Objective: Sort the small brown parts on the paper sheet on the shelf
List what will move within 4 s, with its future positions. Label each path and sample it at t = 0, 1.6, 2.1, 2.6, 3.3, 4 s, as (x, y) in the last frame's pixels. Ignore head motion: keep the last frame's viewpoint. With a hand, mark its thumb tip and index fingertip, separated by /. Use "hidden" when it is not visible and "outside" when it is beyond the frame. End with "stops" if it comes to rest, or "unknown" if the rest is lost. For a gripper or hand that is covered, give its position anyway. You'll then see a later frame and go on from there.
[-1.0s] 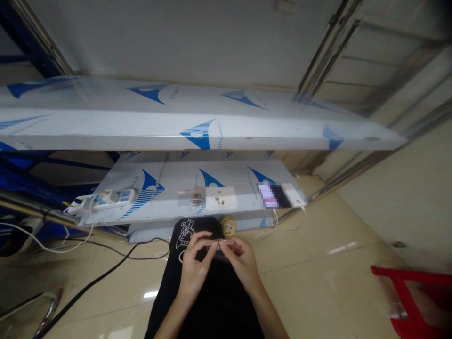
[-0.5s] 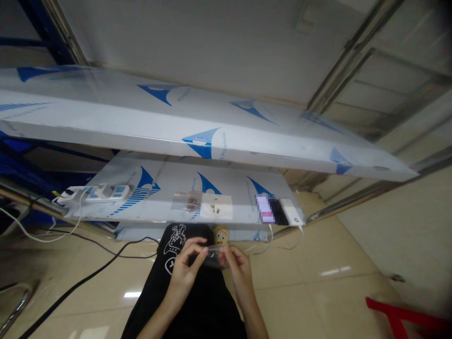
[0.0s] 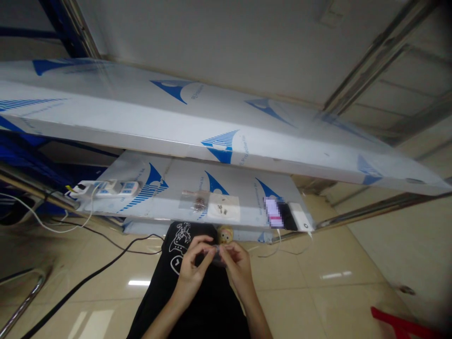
small clear zip bag: (217, 255) (201, 203) stops
small clear zip bag: hidden hidden hidden (184, 199) (229, 268) (235, 296)
right hand: (221, 248)/(223, 255) (208, 200)/(209, 196) unknown

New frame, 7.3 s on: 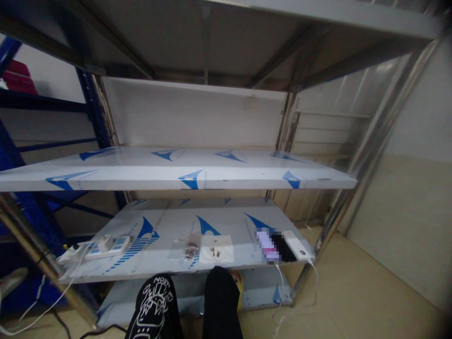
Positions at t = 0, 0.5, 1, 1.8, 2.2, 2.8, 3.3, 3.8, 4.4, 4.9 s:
small clear zip bag: hidden hidden (206, 303) (210, 298) (207, 282) (203, 263) (203, 258) (207, 259) (202, 257) (204, 256)

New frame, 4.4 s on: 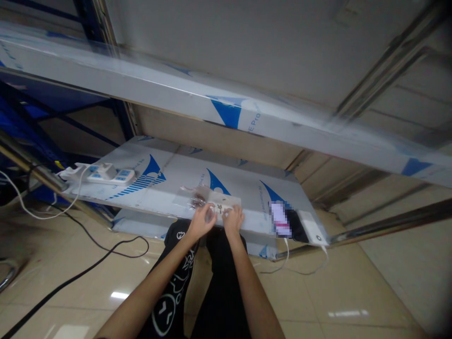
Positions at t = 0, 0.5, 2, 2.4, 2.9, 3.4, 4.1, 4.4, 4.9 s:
right hand: (226, 214)/(225, 211) (219, 212)/(218, 210) (224, 209)/(225, 210) (224, 211)/(223, 212) (218, 219)/(219, 219) (221, 211)/(223, 210) (218, 216)/(219, 215) (217, 214)/(217, 214) (218, 211)/(218, 206)

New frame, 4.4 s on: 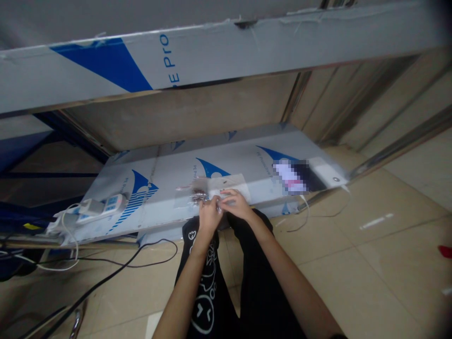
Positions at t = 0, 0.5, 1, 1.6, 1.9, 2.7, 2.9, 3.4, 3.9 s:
small clear zip bag: (218, 206) (215, 203) (213, 204) (214, 205) (217, 202) (217, 213) (216, 214) (212, 220) (212, 215)
left hand: (219, 205)/(220, 200) (219, 200)/(218, 199) (216, 202)/(215, 198) (216, 205)/(217, 198) (220, 200)/(220, 202) (212, 207)/(212, 207) (211, 210)/(212, 211) (202, 211)/(205, 214) (203, 207)/(206, 208)
right hand: (221, 202)/(220, 203) (223, 197)/(221, 193) (222, 194)/(221, 194) (217, 203)/(218, 203) (227, 197)/(222, 193) (221, 206)/(220, 203) (221, 204)/(219, 204) (217, 208)/(216, 209) (219, 206)/(217, 210)

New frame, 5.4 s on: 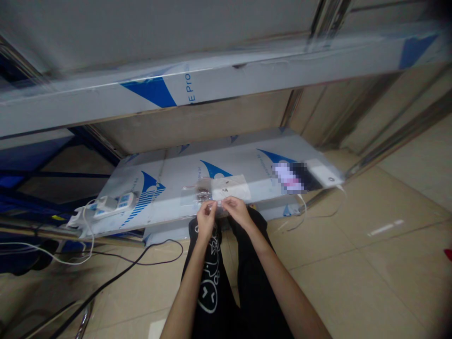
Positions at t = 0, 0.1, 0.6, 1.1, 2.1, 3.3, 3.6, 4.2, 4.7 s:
small clear zip bag: (219, 209) (219, 209) (219, 209) (218, 208) (212, 210) (199, 198) stops
left hand: (216, 204)/(216, 203) (217, 204)/(217, 204) (216, 204)/(216, 204) (213, 204)/(213, 209) (209, 204)/(210, 208) (192, 207)/(191, 203) (193, 207)/(193, 204) (199, 200)/(198, 195) (200, 202)/(199, 196)
right hand: (222, 202)/(223, 204) (221, 203)/(221, 205) (221, 203)/(220, 204) (224, 200)/(222, 207) (216, 210)/(216, 206) (202, 195)/(207, 185) (206, 194)/(208, 186) (209, 189)/(209, 187) (207, 189)/(207, 187)

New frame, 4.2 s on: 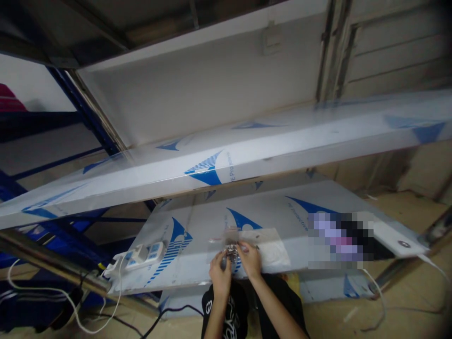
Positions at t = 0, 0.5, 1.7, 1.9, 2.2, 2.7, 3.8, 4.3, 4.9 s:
small clear zip bag: hidden hidden hidden hidden hidden hidden hidden (198, 257) (231, 271)
left hand: (229, 259)/(227, 251) (230, 261)/(229, 253) (229, 256)/(229, 255) (233, 255)/(232, 255) (231, 254)/(227, 251) (226, 249)/(222, 246) (214, 255)/(204, 253) (201, 254)/(201, 255) (220, 276)/(222, 284)
right hand: (239, 245)/(238, 241) (237, 245)/(237, 242) (236, 254)/(235, 251) (239, 248)/(239, 251) (241, 245)/(239, 246) (239, 248)/(239, 240) (247, 248)/(245, 245) (252, 248)/(250, 244) (243, 254)/(237, 260)

